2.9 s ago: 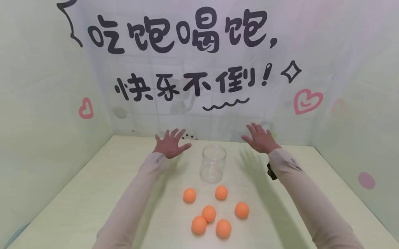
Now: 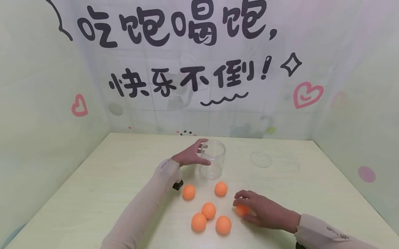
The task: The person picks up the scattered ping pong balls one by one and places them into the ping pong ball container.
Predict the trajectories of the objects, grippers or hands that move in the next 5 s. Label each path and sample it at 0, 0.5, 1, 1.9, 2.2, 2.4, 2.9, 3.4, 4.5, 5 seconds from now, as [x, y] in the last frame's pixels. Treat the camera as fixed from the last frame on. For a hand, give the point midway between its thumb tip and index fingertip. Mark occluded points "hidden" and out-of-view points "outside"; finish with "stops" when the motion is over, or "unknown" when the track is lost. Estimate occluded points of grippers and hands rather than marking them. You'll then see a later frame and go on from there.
orange ping pong ball: [243, 208] [242, 208] [241, 207] [238, 190] [232, 177] [227, 168] [217, 146] [212, 148] [211, 150] [205, 165]
right hand: [233, 212] [232, 212] [232, 212] [229, 194] [223, 181] [218, 170] [208, 150] [203, 150] stops

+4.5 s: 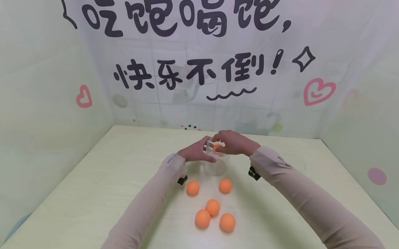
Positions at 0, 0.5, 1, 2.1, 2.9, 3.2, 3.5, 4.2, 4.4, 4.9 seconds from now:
orange ping pong ball: [218, 147] [212, 162] stops
right hand: [208, 147] [209, 147] [209, 148] [217, 145] [223, 168] [220, 175] [218, 179] [217, 187] [217, 189] [218, 191]

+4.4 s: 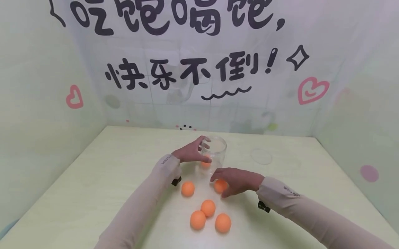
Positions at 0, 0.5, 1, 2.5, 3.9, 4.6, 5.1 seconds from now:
orange ping pong ball: [221, 186] [222, 187] [222, 187] [225, 190] [234, 168] [230, 151] [221, 138]
right hand: [212, 190] [214, 192] [214, 193] [217, 196] [224, 175] [220, 158] [211, 143]

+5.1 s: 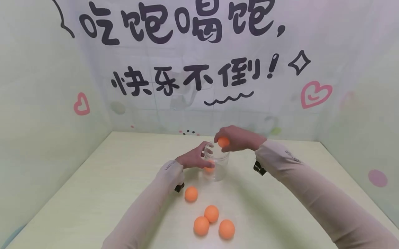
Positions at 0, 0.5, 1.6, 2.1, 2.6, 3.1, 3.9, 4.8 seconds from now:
orange ping pong ball: [223, 142] [218, 146] [215, 149] [221, 169] stops
right hand: [214, 147] [209, 151] [208, 154] [207, 156] [207, 157] [207, 152] [214, 150] [217, 175]

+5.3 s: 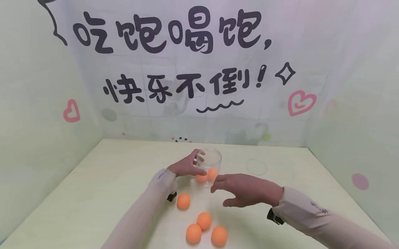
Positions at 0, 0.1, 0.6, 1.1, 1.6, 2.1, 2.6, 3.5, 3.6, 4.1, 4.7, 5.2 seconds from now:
orange ping pong ball: [219, 237] [219, 237] [219, 237] [219, 237] [224, 235] [224, 238] [225, 236] [225, 224] [225, 221] [227, 197] [228, 176] [223, 160]
right hand: [212, 199] [213, 204] [216, 225] [212, 234] [214, 240] [213, 244] [216, 241] [218, 230] [218, 227] [219, 204] [221, 183] [214, 166]

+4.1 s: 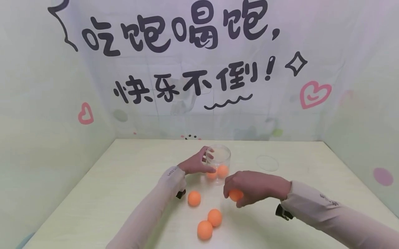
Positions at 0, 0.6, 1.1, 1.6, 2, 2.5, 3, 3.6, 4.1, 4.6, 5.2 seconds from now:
orange ping pong ball: [236, 194] [237, 173] [231, 157] [220, 151] [218, 152] [218, 153] [217, 154] [216, 168] stops
right hand: [227, 202] [229, 181] [222, 164] [210, 157] [209, 158] [210, 159] [208, 159] [207, 160] [212, 153] [219, 145] [222, 164]

